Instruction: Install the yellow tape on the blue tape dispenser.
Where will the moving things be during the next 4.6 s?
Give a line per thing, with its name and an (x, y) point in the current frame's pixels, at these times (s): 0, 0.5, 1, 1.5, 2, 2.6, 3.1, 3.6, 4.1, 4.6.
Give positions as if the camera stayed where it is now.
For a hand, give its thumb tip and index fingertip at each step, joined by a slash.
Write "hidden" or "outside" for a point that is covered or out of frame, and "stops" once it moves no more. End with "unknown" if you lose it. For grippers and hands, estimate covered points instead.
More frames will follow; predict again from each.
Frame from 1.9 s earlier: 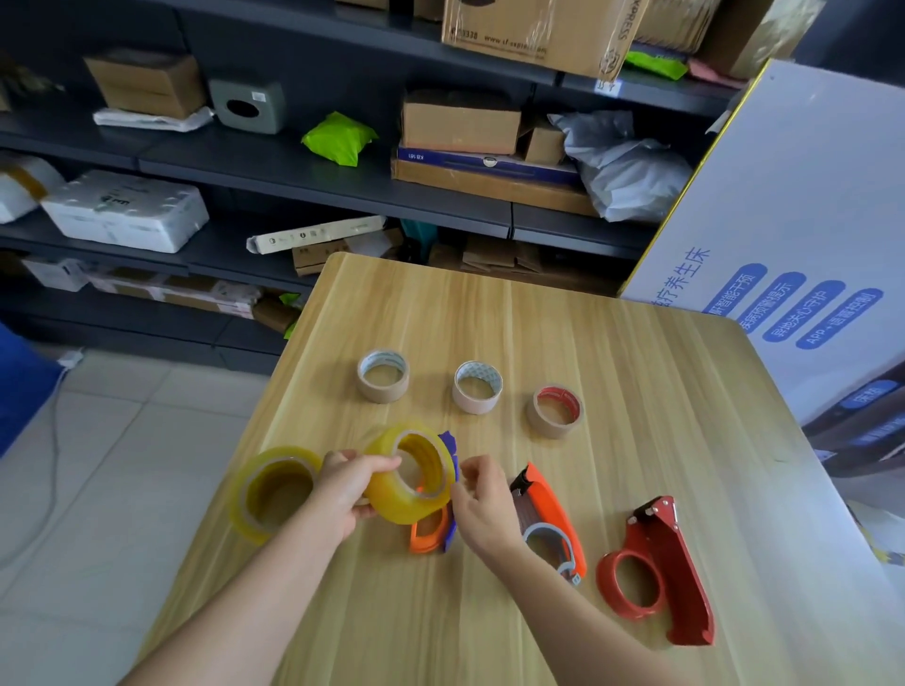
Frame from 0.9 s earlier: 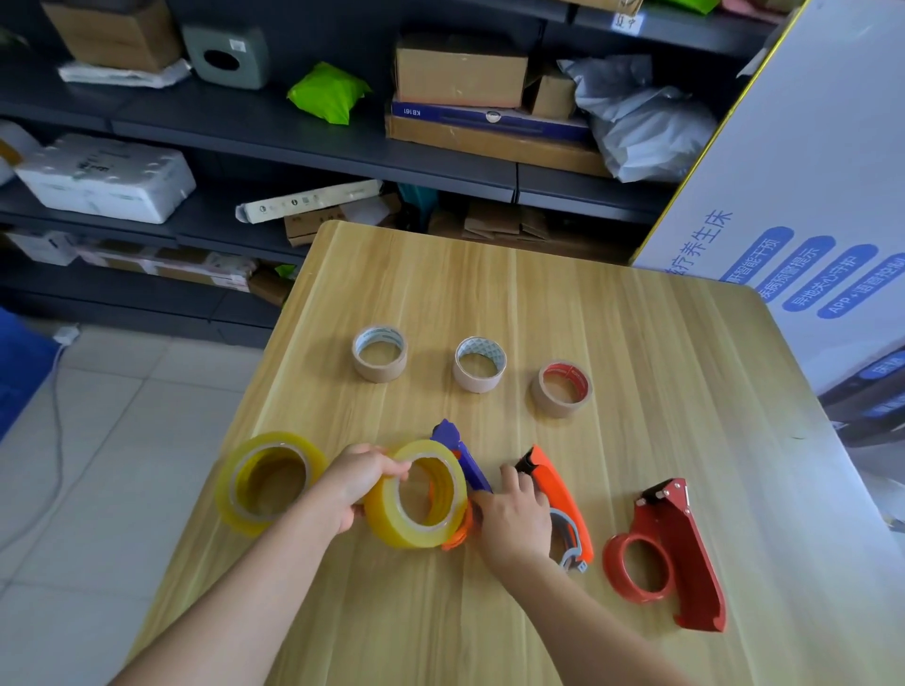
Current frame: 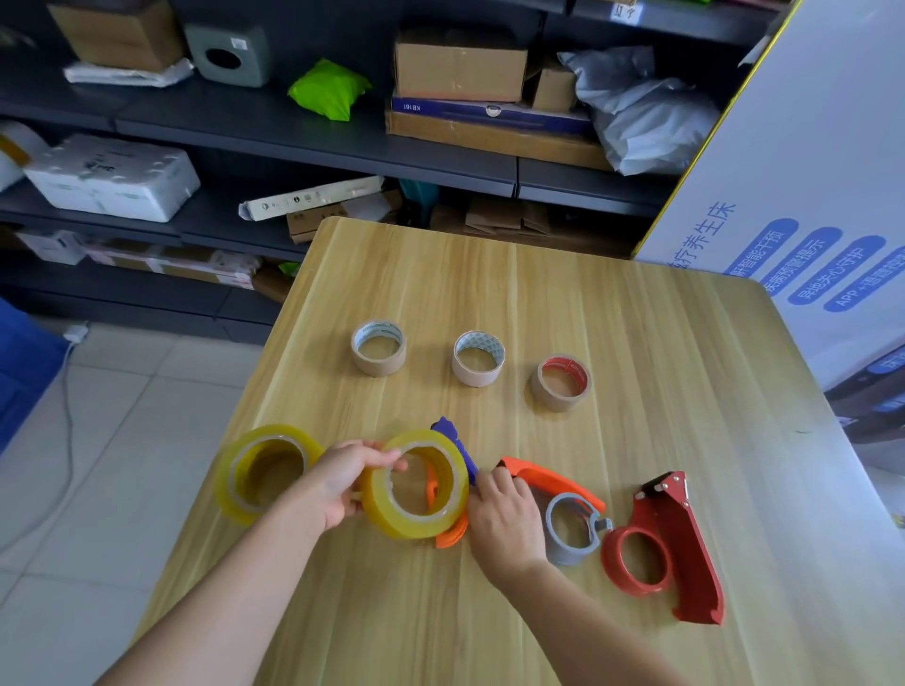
yellow tape roll: (416, 484) (401, 460) (393, 470) (413, 483) (419, 474) (416, 469) (442, 475) (440, 467) (452, 437) (441, 440)
blue and orange tape dispenser: (454, 478) (446, 477) (445, 461) (444, 456) (448, 454) (447, 448) (468, 454) (451, 422) (466, 381) (446, 369)
left hand: (400, 457)/(399, 452) (380, 437)/(383, 432) (373, 446)/(375, 438) (398, 462)/(396, 455) (417, 446)/(410, 428) (387, 444)/(379, 433) (415, 457)/(425, 479) (443, 470)/(441, 458) (425, 406)/(439, 394) (426, 410)/(422, 391)
right hand: (494, 547)/(481, 530) (467, 557)/(453, 525) (471, 517)/(452, 501) (461, 487)/(463, 489) (454, 475)/(463, 468) (418, 507)/(428, 509) (416, 499)/(441, 478) (441, 435)/(431, 453) (432, 436)/(444, 418) (419, 437)/(430, 420)

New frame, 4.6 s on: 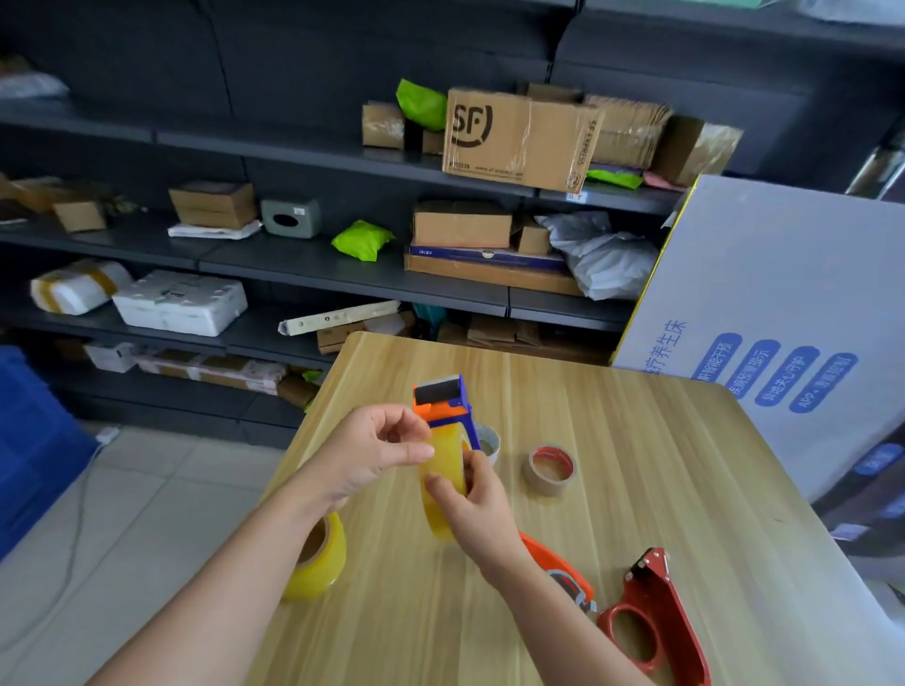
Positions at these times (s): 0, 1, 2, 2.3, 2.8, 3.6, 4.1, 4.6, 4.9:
yellow tape roll: (443, 481) (431, 479) (405, 482) (401, 478) (392, 470) (393, 466) (391, 458) (400, 461) (421, 469)
blue and orange tape dispenser: (447, 427) (408, 442) (392, 429) (388, 424) (378, 414) (390, 414) (386, 407) (387, 410) (390, 433)
left hand: (432, 455)/(430, 439) (400, 376)/(387, 378) (383, 377)/(368, 381) (374, 374)/(362, 375) (378, 353)/(366, 356) (370, 349)/(358, 357) (381, 330)/(370, 342) (389, 330)/(374, 341) (413, 313)/(402, 321)
right hand: (427, 476)/(435, 469) (408, 456)/(416, 464) (376, 476)/(399, 469) (368, 480)/(398, 463) (357, 472)/(393, 451) (356, 481)/(391, 448) (349, 483)/(387, 445) (362, 478)/(395, 451) (398, 469)/(400, 445)

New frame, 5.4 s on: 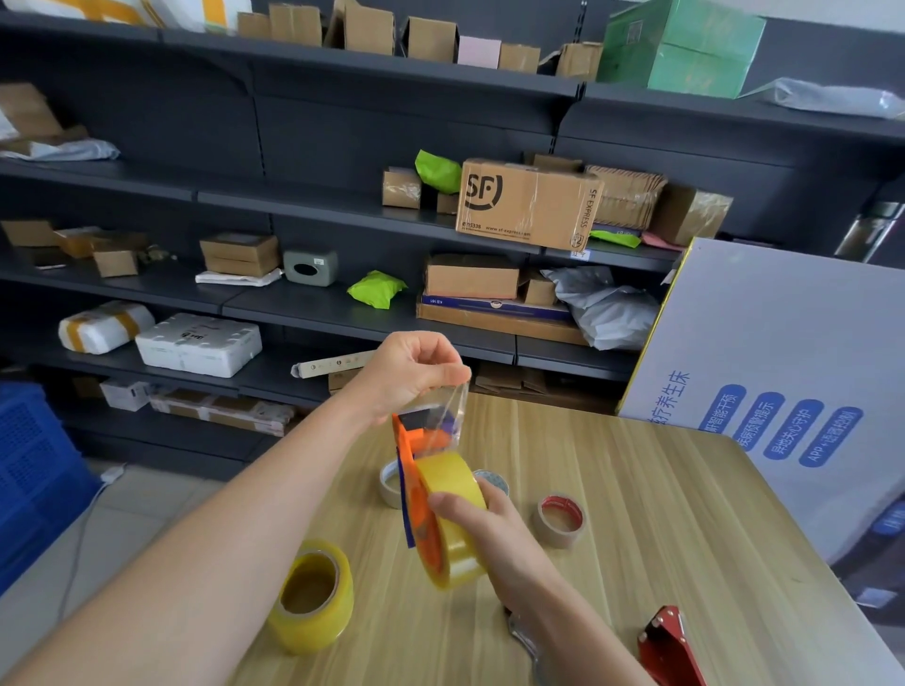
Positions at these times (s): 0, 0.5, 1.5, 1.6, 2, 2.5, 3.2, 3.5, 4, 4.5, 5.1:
yellow tape roll: (451, 519) (463, 503) (480, 500) (481, 500) (490, 501) (488, 506) (486, 506) (476, 518) (479, 512) stops
blue and orange tape dispenser: (421, 481) (451, 454) (457, 463) (458, 463) (469, 458) (467, 458) (466, 460) (453, 469) (455, 463) (449, 463) (448, 460)
left hand: (470, 373)/(462, 374) (476, 364)/(467, 369) (523, 344)/(490, 372) (521, 346)/(491, 374) (518, 359)/(491, 383) (474, 354)/(463, 373) (446, 357)/(434, 378) (436, 364)/(424, 383) (444, 345)/(434, 365) (435, 331)/(424, 350) (431, 343)/(413, 342)
right hand: (433, 508)/(426, 494) (434, 485)/(442, 478) (490, 456)/(496, 482) (485, 455)/(493, 490) (489, 464)/(495, 513) (474, 462)/(469, 501) (479, 467)/(466, 490) (465, 480)/(464, 512) (467, 475)/(476, 509) (463, 487)/(466, 515) (462, 483)/(468, 513)

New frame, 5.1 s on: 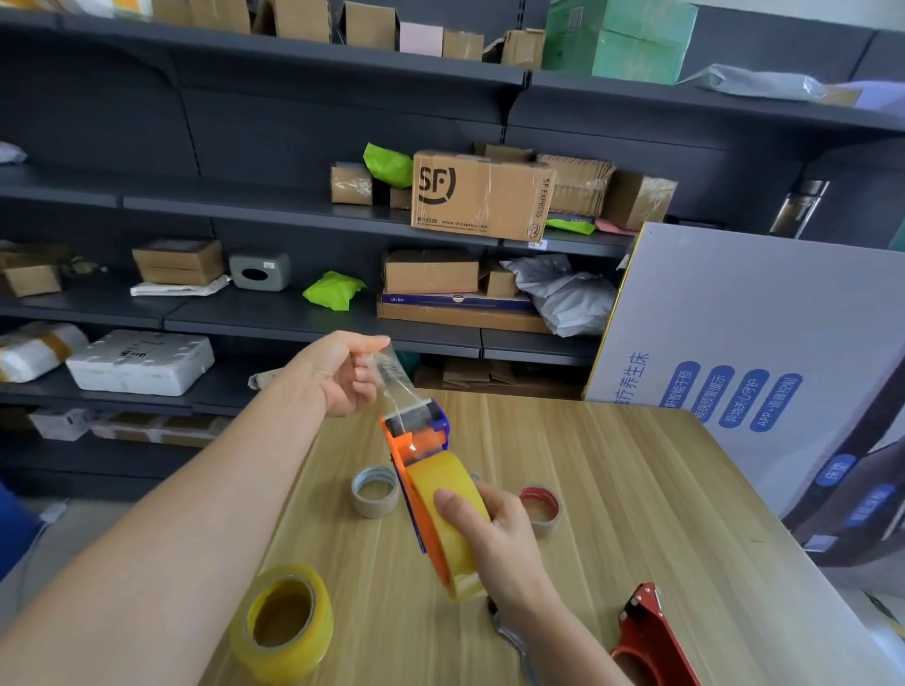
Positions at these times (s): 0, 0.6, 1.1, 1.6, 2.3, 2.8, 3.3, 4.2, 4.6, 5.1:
yellow tape roll: (450, 522) (457, 517) (459, 507) (458, 507) (456, 514) (454, 539) (466, 521) (530, 480) (516, 482) (506, 475)
blue and orange tape dispenser: (420, 472) (436, 472) (435, 463) (435, 459) (424, 465) (421, 485) (426, 486) (491, 459) (482, 464) (476, 456)
left hand: (393, 349)/(375, 349) (417, 356)/(407, 400) (418, 384)/(408, 391) (385, 319)/(436, 370) (397, 308)/(393, 310) (394, 306)/(390, 308) (374, 341)/(364, 346) (456, 457)/(456, 451) (453, 458)/(474, 453) (454, 467)/(476, 463)
right hand: (436, 497)/(445, 525) (444, 488)/(451, 523) (444, 479)/(446, 513) (446, 479)/(450, 511) (450, 502)/(439, 524) (451, 529)/(437, 551) (462, 487)/(481, 534) (559, 429)/(533, 419) (549, 428)/(513, 425) (532, 423)/(501, 423)

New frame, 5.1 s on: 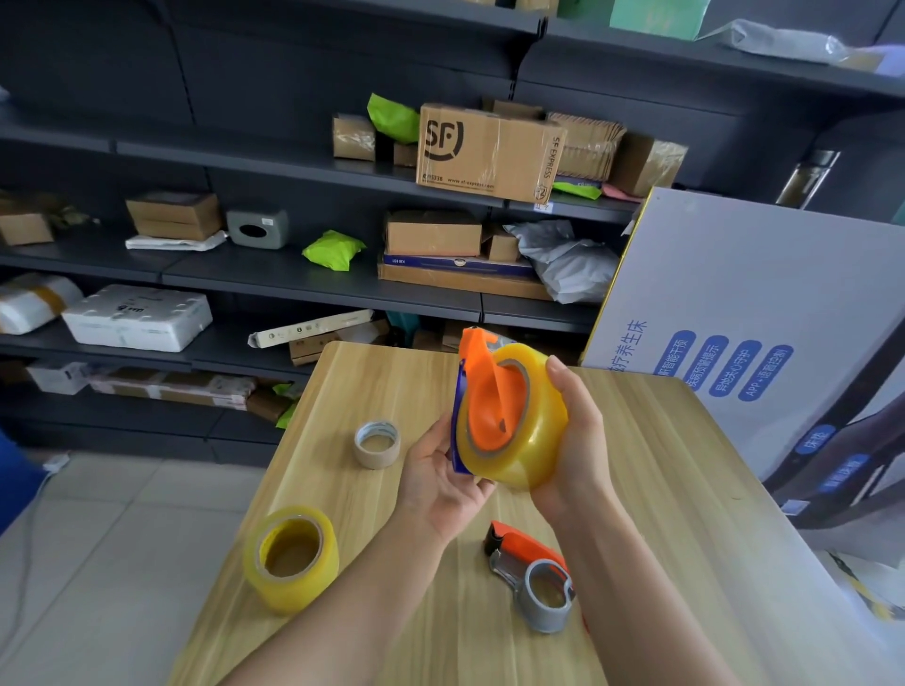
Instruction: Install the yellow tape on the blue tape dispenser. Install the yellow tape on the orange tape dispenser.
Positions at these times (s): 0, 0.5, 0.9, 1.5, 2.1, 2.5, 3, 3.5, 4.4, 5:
yellow tape roll: (513, 416) (509, 407) (503, 407) (504, 415) (502, 518) (479, 624) outside outside outside outside
blue and orange tape dispenser: (484, 400) (480, 391) (472, 390) (480, 400) (466, 498) (448, 606) outside outside stops
left hand: (462, 411)/(482, 409) (459, 429)/(472, 427) (433, 387)/(407, 359) (459, 440)/(475, 433) (450, 548)/(473, 534) (460, 675)/(469, 677) outside outside outside (370, 670)/(354, 654)
right hand: (542, 366)/(509, 368) (537, 353)/(506, 357) (529, 350)/(501, 349) (520, 362)/(499, 368) (509, 475)/(488, 493) (502, 605)/(485, 626) (437, 679)/outside outside outside (407, 672)/(438, 651)

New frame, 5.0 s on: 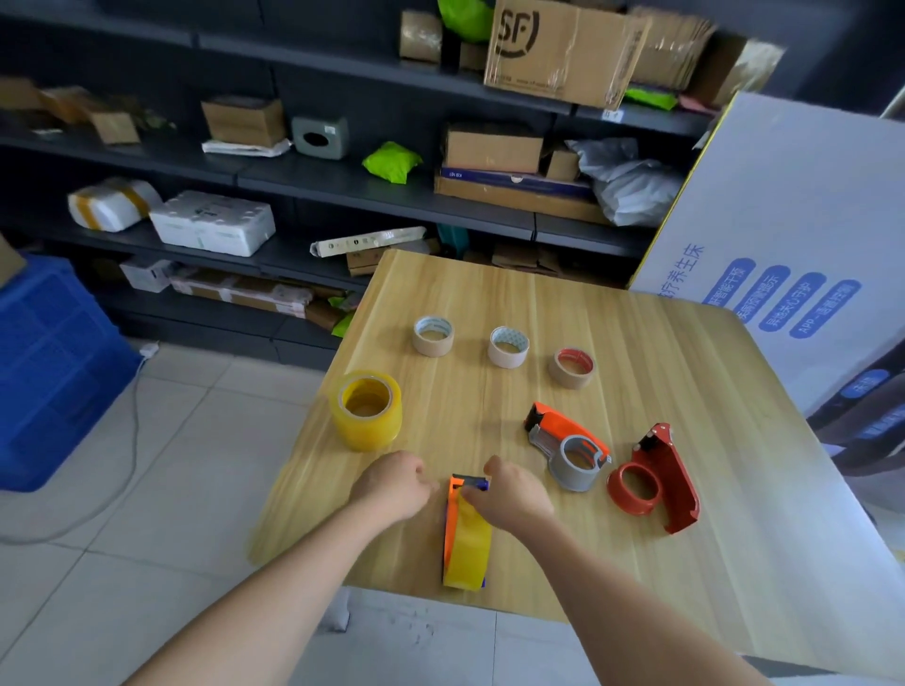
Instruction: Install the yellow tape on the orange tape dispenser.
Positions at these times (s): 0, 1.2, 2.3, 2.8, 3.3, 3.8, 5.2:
blue and orange tape dispenser: (458, 523) (464, 493) (464, 493) (464, 493) (464, 493) (464, 493) hidden
yellow tape roll: (366, 400) (366, 400) (394, 296) (458, 301) (548, 295) (633, 313) (635, 296)
left hand: (435, 478)/(420, 472) (353, 424)/(354, 413) (415, 278)/(374, 252) (478, 298)/(455, 257) (571, 271)/(548, 245) (664, 301)/(620, 266) (631, 260)/(634, 249)
right hand: (464, 481)/(488, 476) (378, 428)/(373, 411) (401, 276)/(387, 290) (467, 278)/(452, 288) (558, 271)/(539, 282) (648, 300)/(632, 307) (648, 269)/(628, 281)

